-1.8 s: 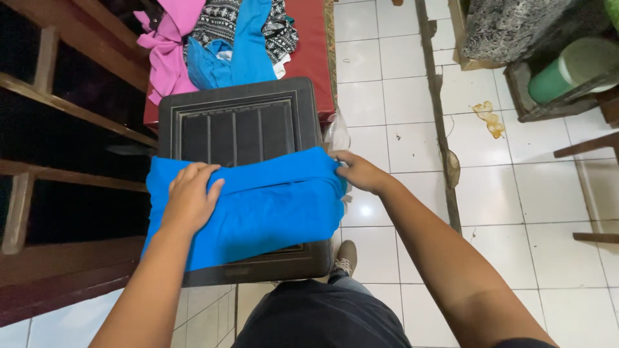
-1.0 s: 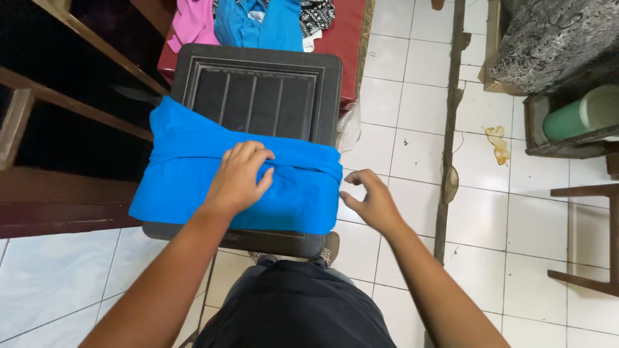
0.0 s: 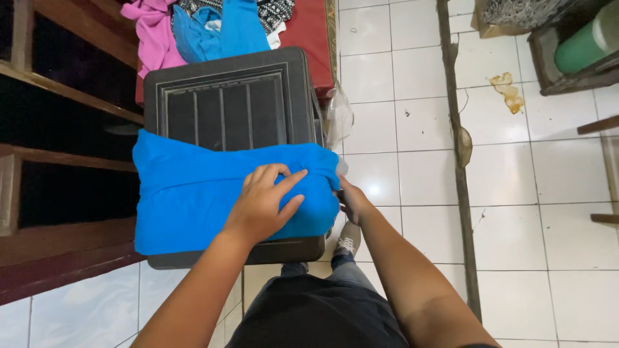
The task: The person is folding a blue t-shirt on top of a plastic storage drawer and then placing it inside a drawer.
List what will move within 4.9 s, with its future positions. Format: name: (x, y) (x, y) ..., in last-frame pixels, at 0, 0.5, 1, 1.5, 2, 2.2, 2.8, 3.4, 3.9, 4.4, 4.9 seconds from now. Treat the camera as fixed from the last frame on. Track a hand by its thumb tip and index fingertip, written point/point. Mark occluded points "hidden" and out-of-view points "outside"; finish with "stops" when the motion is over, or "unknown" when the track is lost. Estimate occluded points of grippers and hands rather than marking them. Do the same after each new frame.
blue t-shirt with white lettering: (237, 196) (258, 193) (270, 188) (261, 185) (264, 184) (261, 183) (264, 183) (242, 187) (242, 187) (261, 176) (242, 174)
left hand: (301, 201)/(304, 174) (307, 195)/(300, 159) (364, 175)/(390, 142) (381, 136)/(392, 100) (404, 153)/(415, 135) (406, 172)/(415, 150) (300, 179)/(285, 145) (229, 192)/(204, 164) (151, 200)/(152, 192) (170, 130)/(202, 126) (140, 113)/(150, 112)
right hand: (342, 172)/(330, 184) (398, 159)/(385, 156) (423, 164)/(424, 146) (424, 172)/(433, 144) (424, 162)/(438, 140) (439, 156)/(429, 140) (418, 137)/(434, 120) (390, 152)/(406, 135) (201, 205)/(196, 171) (200, 191)/(197, 161) (198, 190)/(196, 160)

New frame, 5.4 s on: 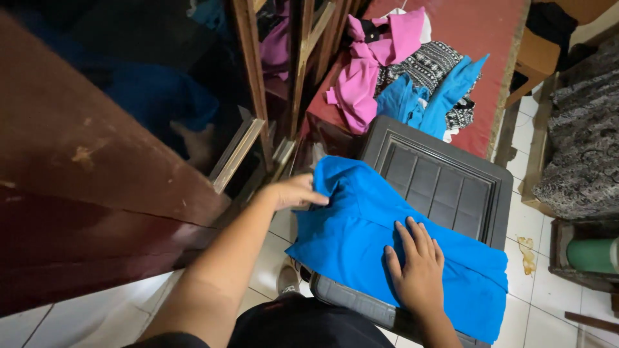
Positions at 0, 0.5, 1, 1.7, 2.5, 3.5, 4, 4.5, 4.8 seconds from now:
left hand: (326, 195)/(329, 186) (322, 158)/(317, 161) (312, 180)/(322, 185) (303, 221)/(315, 204) (283, 245)/(285, 245) (285, 258)/(280, 249) (281, 241)/(288, 252) (280, 227)/(294, 218) (301, 255)/(289, 264)
right hand: (386, 250)/(399, 224) (389, 252)/(401, 226) (385, 250)/(398, 224) (318, 219)/(306, 223) (307, 252)/(307, 254) (307, 258)/(300, 251) (328, 235)/(313, 231) (302, 282)/(331, 224) (316, 263)/(321, 238)

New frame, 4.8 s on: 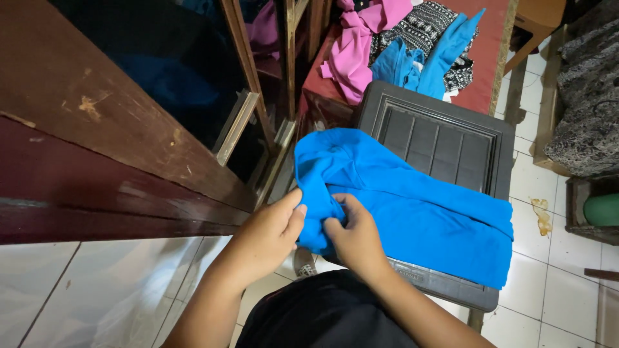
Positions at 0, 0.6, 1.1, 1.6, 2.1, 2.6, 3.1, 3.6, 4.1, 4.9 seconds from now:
blue t-shirt with white lettering: (392, 205) (388, 205) (385, 208) (384, 207) (379, 201) (379, 204) (387, 208) (379, 204) (389, 206) (387, 212)
left hand: (307, 208)/(297, 218) (280, 193)/(294, 177) (310, 227)/(317, 215) (272, 221)/(281, 205) (277, 293)/(280, 266) (255, 220)/(276, 213) (285, 215)/(298, 195) (248, 200)/(263, 178) (266, 197)/(287, 192) (318, 178)/(312, 159)
right hand: (323, 221)/(326, 198) (320, 234)/(315, 232) (324, 213)/(315, 215) (325, 206)/(312, 225) (333, 206)/(329, 219) (323, 244)/(324, 240) (317, 219)/(334, 248) (337, 237)/(340, 219) (305, 235)/(287, 229) (490, 223)/(483, 216)

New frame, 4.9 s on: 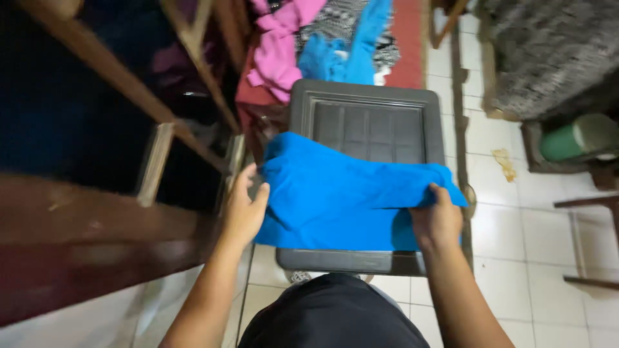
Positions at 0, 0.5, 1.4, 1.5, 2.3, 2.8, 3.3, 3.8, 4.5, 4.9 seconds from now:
blue t-shirt with white lettering: (343, 198) (354, 203) (354, 203) (353, 202) (350, 200) (349, 202) (348, 203) (334, 198) (330, 197) (318, 191)
left hand: (264, 185)/(255, 167) (288, 187)/(279, 159) (292, 168)/(291, 148) (296, 166)/(294, 148) (315, 192)/(314, 183) (291, 184)/(268, 164) (259, 229)/(260, 224) (238, 219)/(252, 208) (214, 177)/(250, 165) (245, 165)/(252, 123)
right hand: (437, 182)/(431, 177) (461, 194)/(452, 195) (482, 211)/(469, 205) (481, 210)/(468, 205) (448, 201)/(439, 203) (463, 204)/(462, 205) (332, 195)/(331, 166) (302, 198)/(298, 166) (273, 187)/(279, 156) (246, 191)/(244, 164)

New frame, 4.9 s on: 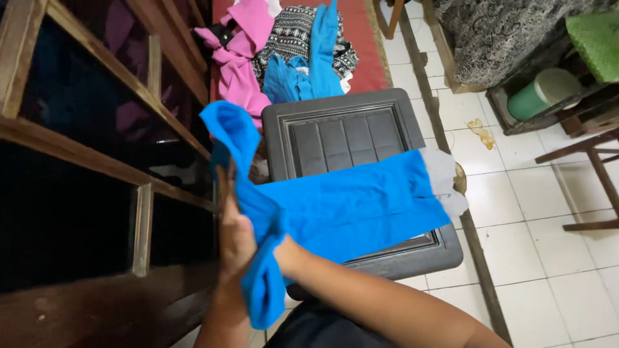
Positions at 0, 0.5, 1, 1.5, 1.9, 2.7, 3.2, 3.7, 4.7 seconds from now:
blue t-shirt with white lettering: (314, 215) (431, 191) (406, 206) (391, 212) (365, 190) (368, 197) (366, 196) (369, 195) (365, 198)
left hand: (234, 214)/(232, 166) (453, 182)/(436, 133) (363, 181)/(356, 162) (350, 197)/(339, 194) (331, 240)/(323, 243) (349, 233)/(346, 234) (346, 247)/(344, 249) (324, 239)/(317, 249) (316, 203)/(322, 200)
right hand: (243, 230)/(235, 202) (446, 178)/(424, 157) (497, 184)/(468, 180) (455, 215)/(446, 210) (435, 151)/(437, 141) (415, 200)/(410, 210) (415, 217)/(418, 228) (425, 216)/(424, 229) (412, 191)/(399, 199)

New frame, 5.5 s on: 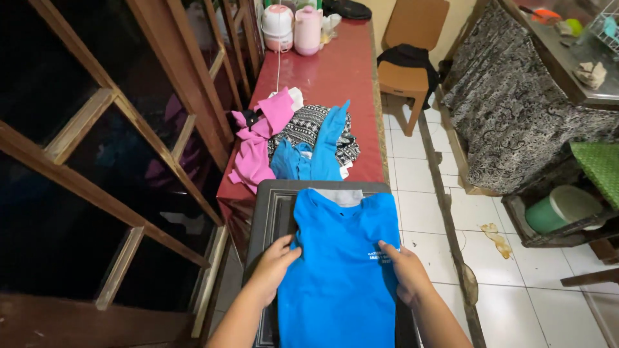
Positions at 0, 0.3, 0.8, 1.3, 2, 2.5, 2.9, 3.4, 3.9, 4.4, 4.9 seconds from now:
blue t-shirt with white lettering: (340, 271) (341, 269) (340, 263) (337, 249) (330, 265) (324, 329) (324, 329) (324, 329) (324, 329) (324, 329) (340, 291)
black plastic drawer with blue front: hidden hidden hidden hidden hidden hidden outside (323, 334) outside outside outside
left hand: (299, 249)/(303, 241) (290, 238)/(304, 242) (297, 228)/(301, 211) (299, 207)/(299, 200) (290, 326)/(272, 289) (309, 335)/(309, 302) outside outside outside outside (310, 325)/(295, 321)
right hand: (380, 242)/(375, 248) (381, 237)/(369, 241) (378, 215)/(368, 215) (373, 203)/(368, 202) (388, 320)/(403, 301) (350, 333)/(355, 306) outside (328, 338)/(324, 332) outside outside (381, 338)/(398, 335)

